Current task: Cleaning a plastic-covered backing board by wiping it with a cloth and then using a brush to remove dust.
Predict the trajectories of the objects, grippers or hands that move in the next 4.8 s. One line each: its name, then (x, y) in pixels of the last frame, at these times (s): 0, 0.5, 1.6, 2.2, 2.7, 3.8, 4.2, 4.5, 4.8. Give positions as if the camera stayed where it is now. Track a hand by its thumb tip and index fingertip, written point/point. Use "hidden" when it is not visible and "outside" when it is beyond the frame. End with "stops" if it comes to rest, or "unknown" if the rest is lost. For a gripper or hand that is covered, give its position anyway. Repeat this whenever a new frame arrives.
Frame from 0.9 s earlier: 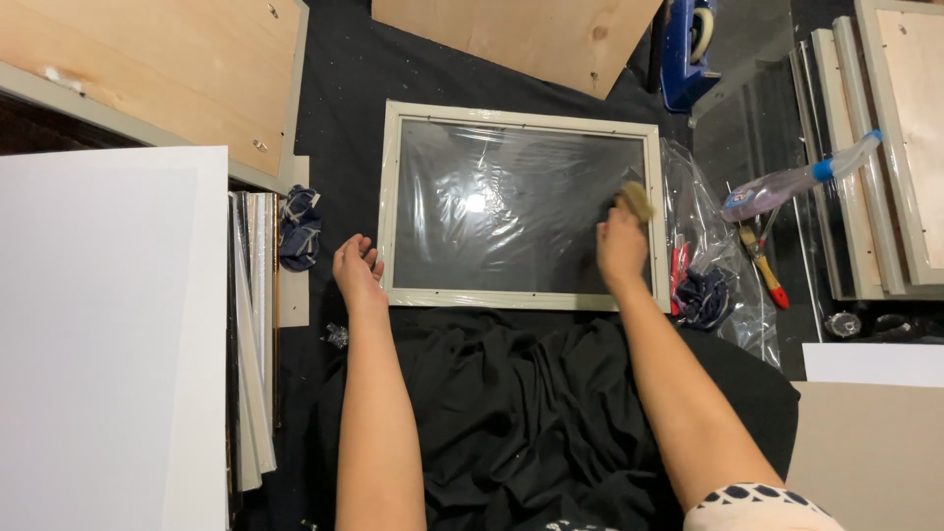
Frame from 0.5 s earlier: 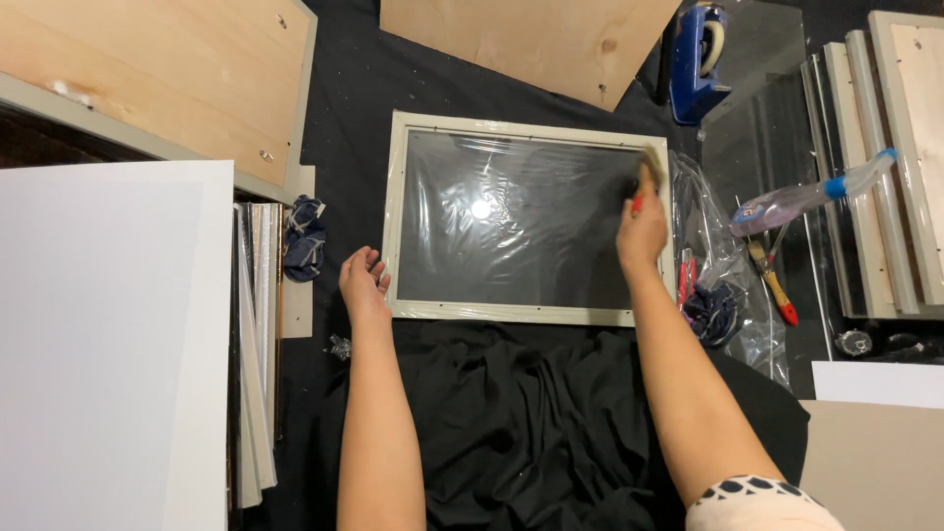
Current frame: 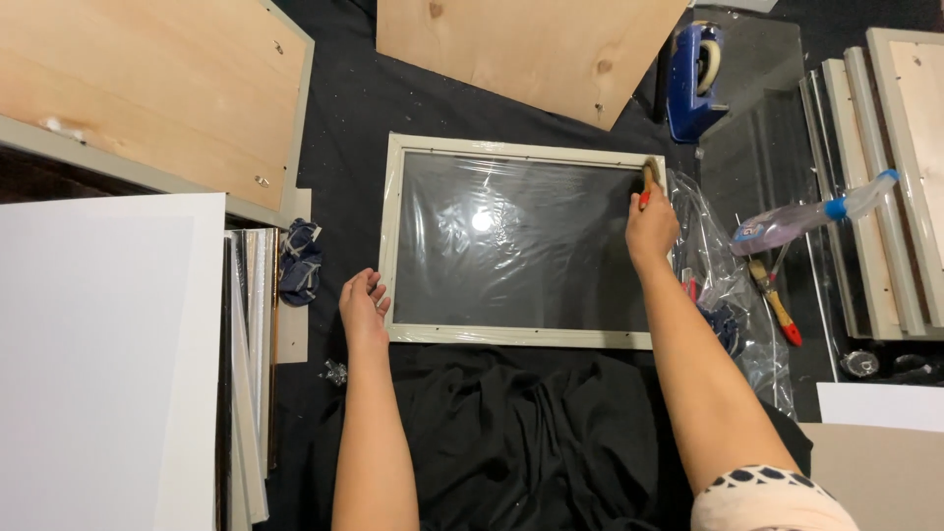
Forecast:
wide paintbrush with red-tipped wooden handle: (649, 184) (648, 190) (429, 202) (431, 360) (538, 307) (644, 215) (496, 203) (562, 209) (463, 230)
left hand: (364, 273)/(370, 268) (367, 269)/(373, 264) (352, 268)/(356, 264) (343, 278)/(347, 271) (354, 281)/(356, 274) (371, 272)/(376, 268) (369, 271)/(376, 267) (372, 271)/(378, 267) (338, 284)/(340, 277)
right hand: (635, 195)/(650, 184) (630, 199)/(643, 193) (435, 228)/(428, 204) (447, 369)/(445, 351) (511, 309)/(520, 306) (625, 224)/(638, 207) (514, 246)/(516, 224) (541, 229)/(555, 223) (471, 260)/(478, 244)

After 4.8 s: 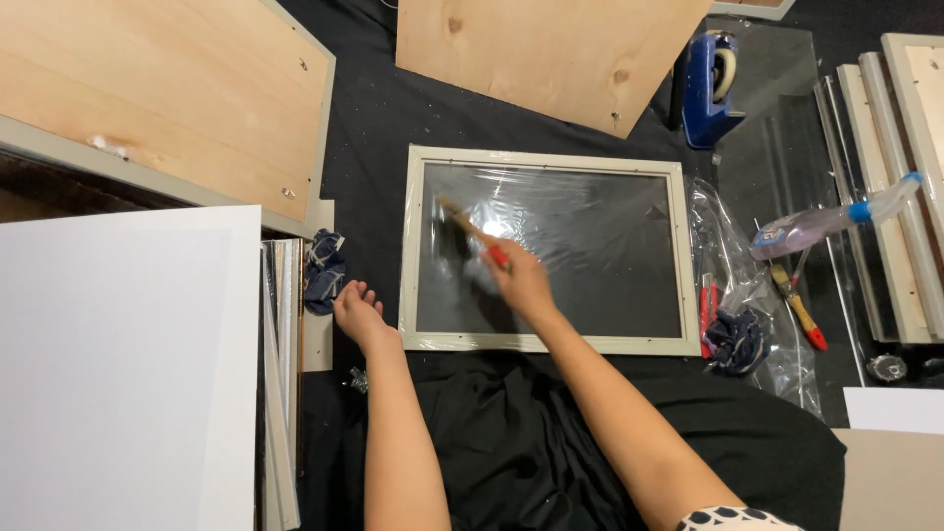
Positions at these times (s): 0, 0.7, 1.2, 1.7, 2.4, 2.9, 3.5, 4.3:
wide paintbrush with red-tipped wooden handle: (472, 232) (369, 305) (372, 329) stops
loose clear plastic sheet: (748, 292) (748, 292) (730, 279) (732, 286) (750, 270) (626, 279) (559, 275) (533, 256)
dark blue patterned cloth: (735, 341) (735, 341) (722, 337) (750, 339) (726, 346) (700, 353) (741, 347) (738, 333)
left hand: (351, 286)/(353, 280) (324, 292)/(328, 286) (350, 288)/(354, 286) (377, 288)/(378, 287) (386, 289)/(387, 288) (532, 300)/(529, 297) (463, 278)/(452, 275) (410, 243)/(398, 223)
right hand: (480, 261)/(486, 245) (381, 337)/(384, 318) (708, 285)/(718, 282) (772, 309)/(762, 306) (804, 313)/(803, 320) (668, 305)/(655, 295) (697, 287)/(728, 270) (646, 297)/(648, 287)

